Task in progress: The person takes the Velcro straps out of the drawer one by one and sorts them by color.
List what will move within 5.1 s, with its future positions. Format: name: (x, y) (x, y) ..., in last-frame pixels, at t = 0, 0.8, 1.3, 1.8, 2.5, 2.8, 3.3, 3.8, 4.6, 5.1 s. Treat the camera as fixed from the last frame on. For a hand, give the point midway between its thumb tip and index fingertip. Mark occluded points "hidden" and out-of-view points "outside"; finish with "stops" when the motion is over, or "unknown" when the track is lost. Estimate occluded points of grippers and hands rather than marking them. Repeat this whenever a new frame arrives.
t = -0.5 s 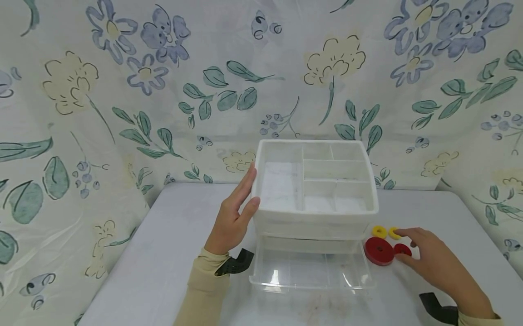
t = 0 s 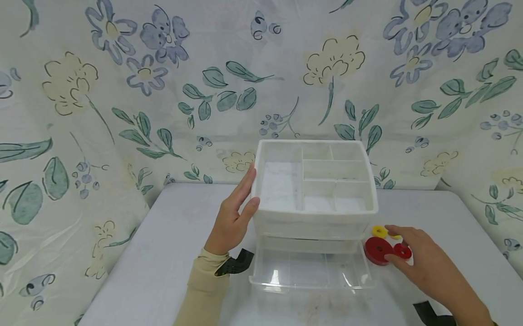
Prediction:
clear plastic drawer: (311, 271) (311, 271) (311, 271) (311, 271) (311, 271) (311, 271) (311, 269) (312, 261) (311, 249) (311, 245)
right hand: (370, 245) (351, 251) (335, 267) (316, 282) (300, 301) (296, 303) (293, 292) (295, 282) (293, 259) (292, 250)

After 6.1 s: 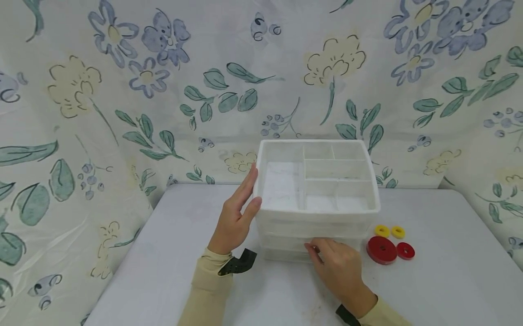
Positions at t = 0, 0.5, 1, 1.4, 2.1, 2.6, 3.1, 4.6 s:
clear plastic drawer: (309, 256) (309, 256) (309, 256) (309, 256) (309, 256) (312, 256) (311, 257) (311, 270)
right hand: (295, 245) (295, 251) (295, 264) (290, 269) (290, 265) (292, 258) (292, 257) (290, 285)

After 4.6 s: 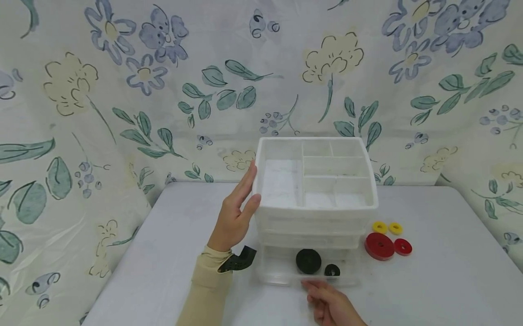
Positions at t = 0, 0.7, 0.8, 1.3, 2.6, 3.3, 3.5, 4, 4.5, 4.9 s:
right hand: (289, 282) (289, 293) (288, 295) (281, 294) (292, 259) (295, 265) (296, 266) (298, 267) (295, 268) (294, 269)

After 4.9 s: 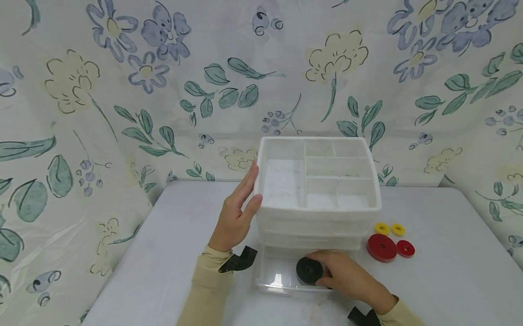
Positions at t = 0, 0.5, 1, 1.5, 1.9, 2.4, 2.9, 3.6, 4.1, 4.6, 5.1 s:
large black Velcro roll: (309, 270) (308, 268) (308, 268) (313, 266) (317, 267) (332, 268) (354, 269) (378, 274) (386, 274) (389, 276) (389, 278)
right hand: (295, 269) (295, 268) (295, 267) (299, 266) (304, 265) (319, 267) (341, 268) (367, 274) (374, 272) (378, 274) (376, 276)

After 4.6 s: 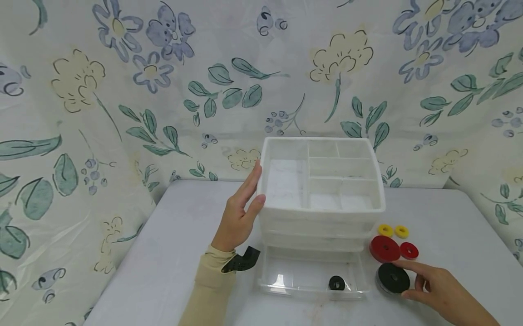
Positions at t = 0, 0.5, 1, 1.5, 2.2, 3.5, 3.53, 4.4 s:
right hand: (381, 276) (379, 278) (378, 280) (380, 273) (356, 265) (320, 274) (319, 275) (319, 280)

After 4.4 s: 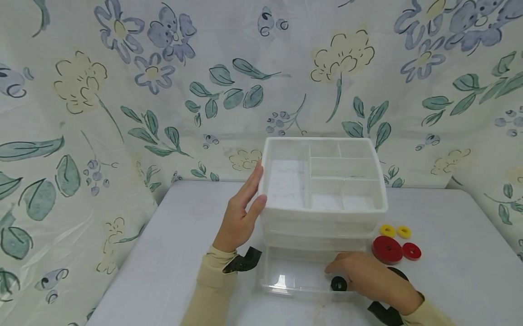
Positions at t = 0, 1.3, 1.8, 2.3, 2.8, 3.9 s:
small black Velcro roll: (339, 284) (335, 278) (336, 272) (340, 269) (351, 269) (376, 268)
right hand: (321, 280) (320, 282) (322, 275) (326, 272) (337, 271) (361, 270)

